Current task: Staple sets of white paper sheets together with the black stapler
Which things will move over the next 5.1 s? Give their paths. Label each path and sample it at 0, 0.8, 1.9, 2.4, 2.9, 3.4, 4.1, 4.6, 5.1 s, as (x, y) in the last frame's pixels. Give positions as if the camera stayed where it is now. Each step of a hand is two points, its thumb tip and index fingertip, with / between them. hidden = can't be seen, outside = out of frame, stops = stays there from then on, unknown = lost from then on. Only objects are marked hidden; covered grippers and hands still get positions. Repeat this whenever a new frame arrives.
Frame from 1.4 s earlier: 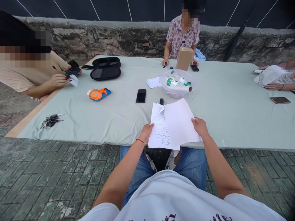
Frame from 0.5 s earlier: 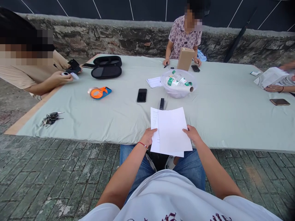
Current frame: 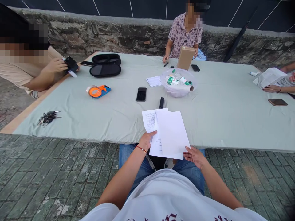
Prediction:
white paper sheets: (167, 133) (172, 129) (155, 126) (165, 113) (166, 115) (164, 116) (164, 114) stops
white printed forms with stamps: hidden hidden (192, 129) (177, 135) (175, 138) (175, 140) stops
left hand: (157, 131)/(156, 129) (162, 115)/(159, 115) (144, 120)/(155, 123) (160, 119)/(159, 120) (164, 122)/(159, 121) (163, 120)/(161, 121) (162, 122)/(160, 121) stops
right hand: (184, 147)/(184, 148) (189, 143)/(189, 141) (206, 135)/(208, 127) (192, 135)/(192, 132) (185, 118)/(184, 114) (166, 120)/(166, 121) (163, 120)/(162, 121) stops

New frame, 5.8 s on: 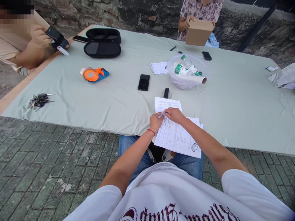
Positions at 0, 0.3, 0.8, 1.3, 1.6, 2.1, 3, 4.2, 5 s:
white paper sheets: (168, 106) (168, 106) (166, 104) (167, 107) (167, 107) (166, 104) (164, 96) (195, 124) (181, 126)
white printed forms with stamps: (178, 136) (178, 136) (177, 135) (176, 133) (176, 131) (177, 125) (175, 115) hidden hidden
right hand: (166, 113)/(164, 114) (166, 114)/(165, 116) (168, 111)/(165, 109) (181, 116)/(179, 118) (181, 115)/(180, 115) (197, 121)/(195, 117) (191, 118)/(189, 115) (190, 133)/(186, 131) (205, 130)/(194, 129)

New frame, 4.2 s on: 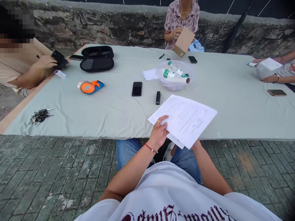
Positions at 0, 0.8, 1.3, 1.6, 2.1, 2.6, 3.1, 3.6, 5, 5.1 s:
white paper sheets: (185, 120) (174, 124) (192, 112) (179, 113) (165, 129) (165, 133) (172, 132) (179, 126) (188, 117) (187, 117)
white printed forms with stamps: hidden hidden hidden hidden hidden hidden (153, 132) (153, 133) (159, 124) (159, 124)
left hand: (167, 122)/(167, 116) (166, 129)/(163, 122) (161, 125)/(159, 124) (149, 118)/(159, 121) (156, 126)/(154, 126) (157, 127)/(155, 128) (153, 127)/(152, 126) (148, 123)/(149, 119) (162, 140)/(170, 135) (160, 139)/(169, 135)
right hand: (183, 129)/(180, 128) (196, 125)/(187, 125) (195, 126)/(193, 122) (183, 137)/(176, 131) (173, 149)/(168, 139) (178, 139)/(177, 140) (183, 140)/(183, 138) (185, 139)/(184, 137) (193, 131)/(193, 128) (192, 130)/(192, 127)

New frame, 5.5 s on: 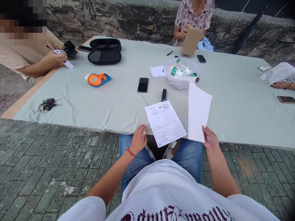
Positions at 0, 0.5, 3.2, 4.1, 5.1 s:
white paper sheets: (199, 112) (199, 114) (182, 104) (174, 111) (172, 112)
white printed forms with stamps: (165, 123) (153, 122) hidden hidden hidden
left hand: (145, 136)/(151, 130) (144, 132)/(142, 130) (164, 102)/(161, 89) (165, 111)/(165, 109) (161, 107)/(161, 111)

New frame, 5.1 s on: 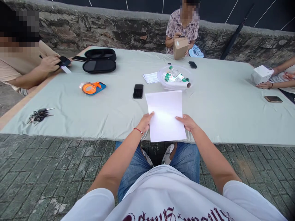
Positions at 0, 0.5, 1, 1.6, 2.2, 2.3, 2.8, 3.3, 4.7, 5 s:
white paper sheets: (166, 116) (164, 131) (168, 131) (168, 132) (168, 133) (167, 132) (167, 130) (168, 130) (165, 129) (164, 127)
left hand: (155, 112)/(156, 115) (155, 116)/(155, 118) (158, 117)/(159, 117) (160, 116)/(161, 117) (160, 117)/(160, 118) (160, 117)/(161, 119) (161, 119)/(163, 121) (161, 119)/(161, 122) (155, 134)/(156, 136) (153, 132)/(154, 134)
right hand: (176, 117)/(174, 117) (177, 127)/(175, 128) (179, 115)/(178, 112) (166, 106)/(165, 110) (158, 111)/(158, 113) (158, 110)/(159, 112) (159, 107)/(158, 110) (160, 106)/(160, 109) (174, 113)/(174, 113) (170, 108)/(170, 108)

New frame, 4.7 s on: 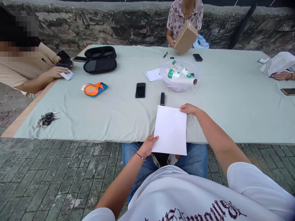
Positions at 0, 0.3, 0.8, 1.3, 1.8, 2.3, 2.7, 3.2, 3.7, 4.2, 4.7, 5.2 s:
white paper sheets: (171, 130) (169, 128) (173, 123) (172, 123) (170, 124) (170, 126) (169, 127) (166, 132) (169, 138) (171, 135) (172, 112) (163, 107)
left hand: (160, 136)/(161, 137) (158, 134)/(159, 135) (160, 129)/(160, 130) (160, 127)/(159, 128) (158, 127)/(158, 128) (158, 127)/(158, 128) (159, 128)/(159, 128) (152, 138)/(155, 138) (160, 144)/(160, 142) (163, 143)/(162, 143) (161, 130)/(161, 125) (163, 117)/(161, 116)
right hand: (179, 112)/(179, 113) (174, 107)/(174, 107) (176, 99)/(176, 100) (163, 94)/(161, 92) (155, 94)/(154, 92) (155, 95)/(155, 94) (155, 95)/(155, 96) (196, 112)/(193, 120) (183, 143)/(180, 146) (184, 143)/(180, 143) (191, 130)/(186, 126) (186, 117)/(185, 114)

